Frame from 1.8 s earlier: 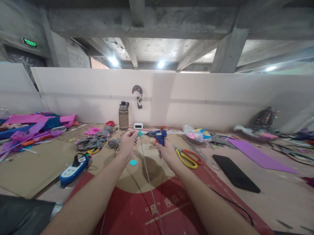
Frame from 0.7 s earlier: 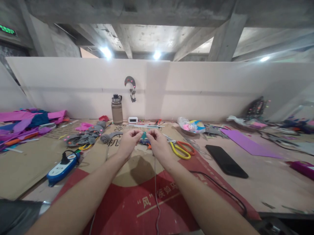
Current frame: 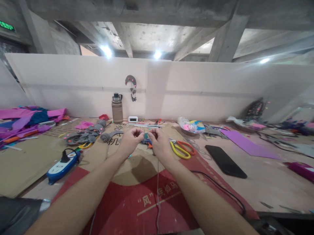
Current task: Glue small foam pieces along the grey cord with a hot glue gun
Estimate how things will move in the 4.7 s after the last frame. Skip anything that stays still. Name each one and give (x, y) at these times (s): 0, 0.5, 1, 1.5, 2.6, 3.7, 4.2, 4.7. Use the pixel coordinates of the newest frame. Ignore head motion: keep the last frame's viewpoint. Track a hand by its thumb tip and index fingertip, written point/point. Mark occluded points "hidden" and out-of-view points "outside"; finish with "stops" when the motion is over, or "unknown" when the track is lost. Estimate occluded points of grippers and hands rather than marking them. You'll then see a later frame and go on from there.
left hand: (145, 134)/(144, 135) (145, 135)/(145, 136) (145, 135)/(144, 138) (141, 128)/(144, 132) unknown

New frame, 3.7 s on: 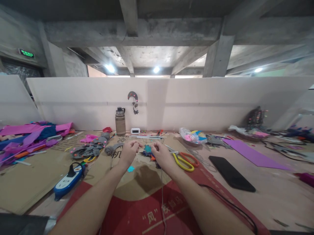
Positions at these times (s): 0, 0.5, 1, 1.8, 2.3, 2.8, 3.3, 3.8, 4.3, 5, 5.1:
left hand: (138, 144)/(142, 148) (141, 142)/(142, 150) (141, 143)/(141, 145) (140, 146)/(143, 145) (142, 143)/(144, 145) (142, 143)/(144, 146) (142, 141)/(142, 147) (143, 142)/(145, 143) (141, 138)/(141, 144) (147, 142)/(147, 148) (146, 142)/(147, 148)

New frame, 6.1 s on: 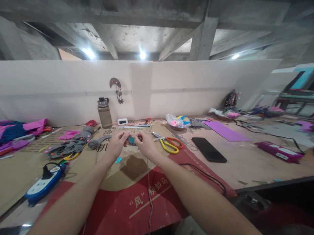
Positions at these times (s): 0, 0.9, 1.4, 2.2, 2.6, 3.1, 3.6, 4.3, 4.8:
left hand: (129, 132)/(131, 137) (132, 137)/(133, 139) stops

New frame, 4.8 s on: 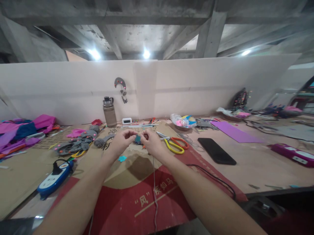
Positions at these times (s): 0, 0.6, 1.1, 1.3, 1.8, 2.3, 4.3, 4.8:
blue hot glue gun: (141, 144) (141, 144) (141, 144) (141, 144) (141, 144) (141, 144) (146, 139) (154, 119)
grey cord: (154, 170) (154, 171) (155, 171) (155, 171) (155, 172) (139, 171) (133, 167) (132, 163)
teal foam piece: (138, 139) (137, 139) (138, 139) (139, 140) (141, 141) (128, 131) (127, 129) (125, 128)
left hand: (136, 137)/(138, 135) (135, 137)/(137, 137) (138, 137)/(139, 137) (140, 138)/(140, 137) (141, 139)/(140, 139) (128, 129)/(127, 129) (125, 127)/(124, 127) (123, 127)/(123, 127)
right hand: (141, 136)/(141, 138) (141, 135)/(140, 135) (141, 134)/(141, 136) (141, 134)/(141, 137) (141, 134)/(141, 138) (133, 144)/(132, 147) (149, 142)/(150, 140) (150, 129)/(152, 126)

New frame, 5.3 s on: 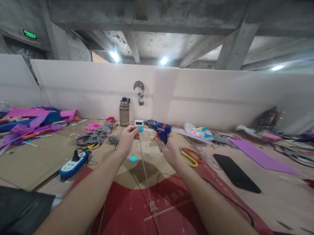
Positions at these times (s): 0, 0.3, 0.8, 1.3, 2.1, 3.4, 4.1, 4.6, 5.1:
blue hot glue gun: (160, 129) (157, 131) (157, 133) (157, 133) (157, 133) (157, 133) (160, 137) (158, 145) hidden
grey cord: (144, 164) (144, 164) (144, 164) (144, 165) (144, 165) (145, 165) (146, 168) (148, 168) (161, 171)
teal foam piece: (141, 129) (141, 129) (141, 131) (141, 130) (141, 130) (141, 130) (145, 131) (149, 135) (153, 137)
left hand: (140, 127)/(140, 128) (141, 127)/(140, 128) (141, 128)/(141, 128) (141, 128)/(140, 128) (141, 127)/(140, 127) (142, 128)/(141, 128) (144, 130)/(143, 130) (148, 135)/(150, 135) (151, 137)/(152, 136)
right hand: (157, 137)/(157, 134) (155, 139)/(154, 133) (154, 140)/(154, 134) (154, 140)/(154, 135) (154, 140)/(154, 135) (154, 141)/(154, 135) (159, 143)/(160, 143) (160, 137)/(162, 139) (154, 138)/(156, 138)

